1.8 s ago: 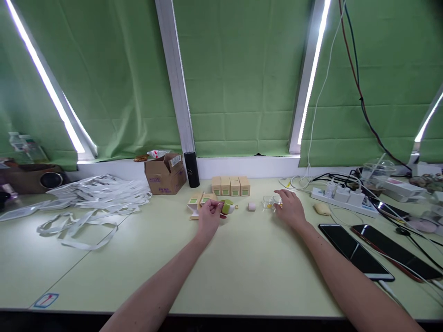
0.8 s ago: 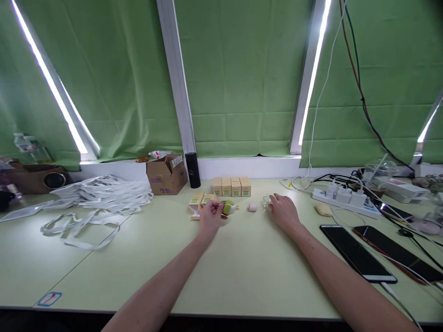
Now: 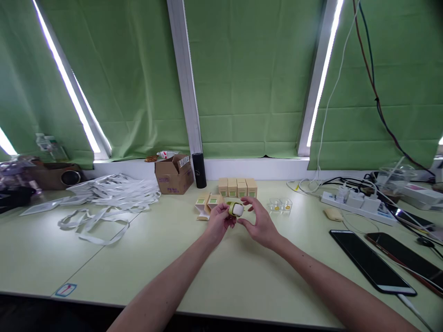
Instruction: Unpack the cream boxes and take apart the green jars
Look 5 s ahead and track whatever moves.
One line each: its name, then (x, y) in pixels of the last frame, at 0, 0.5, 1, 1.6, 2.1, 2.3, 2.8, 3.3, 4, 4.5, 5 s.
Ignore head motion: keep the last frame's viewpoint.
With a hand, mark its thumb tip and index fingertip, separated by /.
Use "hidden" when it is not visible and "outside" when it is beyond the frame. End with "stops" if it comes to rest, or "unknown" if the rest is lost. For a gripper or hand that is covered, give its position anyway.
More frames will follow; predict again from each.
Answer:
green jar shell: (233, 209) (244, 210) (247, 211) (245, 211) (240, 213) (240, 213) (239, 213) (239, 214) (239, 214) (242, 214) (243, 211)
white inner cup: (238, 210) (249, 211) (253, 212) (250, 213) (246, 214) (246, 215) (245, 215) (244, 214) (244, 213) (248, 213) (254, 207)
left hand: (235, 211)/(229, 210) (235, 206)/(234, 207) (231, 204)/(229, 206) (244, 216)/(243, 206) (242, 216)/(243, 209) (242, 216)/(243, 210) (243, 217)/(244, 210) (243, 216)/(244, 212) (242, 215)/(245, 213) (246, 220)/(244, 209) (242, 215)/(241, 206)
right hand: (240, 219)/(241, 201) (242, 216)/(246, 206) (250, 215)/(248, 209) (251, 217)/(248, 205) (247, 219)/(242, 209) (247, 219)/(242, 210) (247, 218)/(242, 210) (249, 218)/(242, 212) (251, 220)/(242, 213) (250, 216)/(246, 211) (256, 205)/(253, 204)

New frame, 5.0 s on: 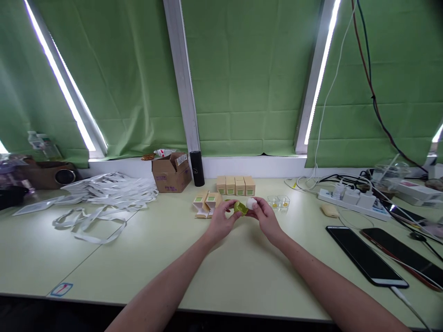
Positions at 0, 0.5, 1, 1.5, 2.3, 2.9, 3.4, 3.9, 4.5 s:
green jar shell: (240, 208) (230, 200) stops
white inner cup: (251, 204) (258, 198) (258, 194) (248, 199) (249, 203) stops
left hand: (240, 212)/(239, 203) (230, 203)/(226, 194) stops
right hand: (253, 202)/(250, 201) (260, 197)/(258, 196) (254, 200)/(256, 189) (252, 203)/(245, 194) (260, 211)/(257, 205) (262, 205)/(259, 203) (256, 207)/(252, 198) stops

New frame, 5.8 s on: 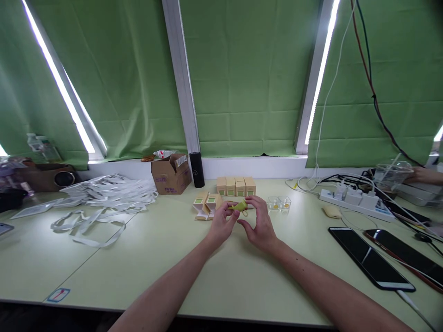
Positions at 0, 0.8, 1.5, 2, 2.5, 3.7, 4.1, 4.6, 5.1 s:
left hand: (239, 210)/(239, 207) (239, 211)/(239, 203) (237, 211)/(239, 211) (236, 212)/(238, 213) (236, 212)/(237, 214) (239, 214)/(239, 206) (240, 216)/(240, 204) (242, 217)/(241, 206) (243, 219)/(245, 207)
right hand: (242, 218)/(245, 203) (244, 216)/(245, 203) (244, 218)/(241, 204) (243, 219)/(240, 205) (242, 220)/(240, 207) (243, 214)/(240, 201) (242, 217)/(244, 198) (247, 217)/(241, 207) (249, 214)/(240, 214)

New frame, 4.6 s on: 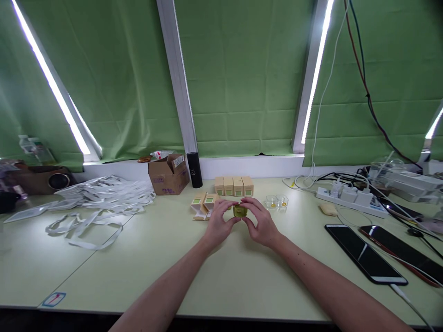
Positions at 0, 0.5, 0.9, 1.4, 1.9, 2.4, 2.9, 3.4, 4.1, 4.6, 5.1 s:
green jar shell: (239, 211) (240, 214) (240, 214) (241, 212) (240, 211) (237, 209) (228, 203) (221, 198) (217, 195) (216, 197) (221, 195)
left hand: (240, 216)/(238, 205) (241, 219)/(243, 207) (241, 219)/(243, 206) (241, 217)/(242, 205) (239, 216)/(241, 203) (234, 214)/(236, 202) (227, 208)/(225, 196) (221, 203)/(219, 197) (214, 196)/(215, 198) (210, 197)/(218, 200) (223, 199)/(220, 201)
right hand: (245, 216)/(238, 207) (246, 213)/(238, 214) (248, 211)/(242, 214) (247, 210)/(243, 217) (247, 210)/(243, 217) (245, 212)/(242, 218) (252, 206)/(248, 209) (242, 204)/(239, 207) (244, 206)/(240, 207) (239, 220)/(235, 222) (239, 221)/(235, 222)

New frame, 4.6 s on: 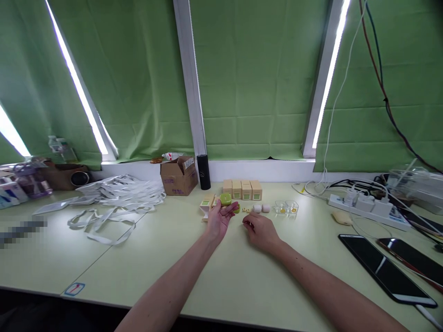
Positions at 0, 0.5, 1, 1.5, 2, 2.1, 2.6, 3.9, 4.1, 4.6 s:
green jar shell: (226, 199) (231, 197) (236, 215) (235, 216) (235, 217) (235, 217) (236, 215) (230, 208) stops
left hand: (220, 199)/(227, 202) (233, 202)/(230, 203) (236, 219)/(236, 214) (234, 216)/(232, 206) (219, 211)/(218, 203) (218, 212)/(217, 202) (237, 220)/(238, 210) (224, 211)/(229, 212) (225, 210)/(230, 210) (233, 213)/(235, 215)

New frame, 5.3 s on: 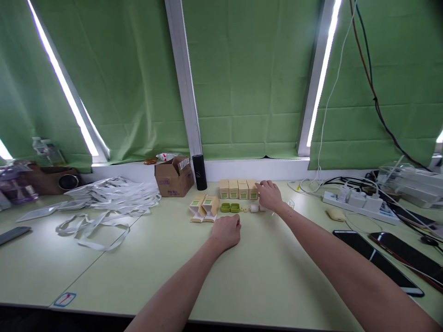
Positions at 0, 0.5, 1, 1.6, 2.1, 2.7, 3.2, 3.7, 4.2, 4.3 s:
closed kraft cream box: (253, 190) (252, 190) (254, 191) (252, 222) (251, 222) (251, 221) (251, 212) (255, 213) (257, 216) (257, 216)
left hand: (236, 226)/(237, 228) (238, 225)/(237, 227) (233, 217)/(237, 213) (248, 231)/(248, 211) (239, 227)/(243, 211) (248, 231)/(246, 213) (250, 222)/(246, 208) (247, 220)/(251, 213) (253, 226)/(257, 211) (253, 226)/(257, 212)
right hand: (261, 195)/(256, 186) (260, 195)/(255, 189) (258, 196)/(256, 184) (257, 230)/(257, 213) (262, 225)/(264, 222) (264, 229)/(260, 227) (259, 226)/(256, 215) (260, 220)/(260, 204) stops

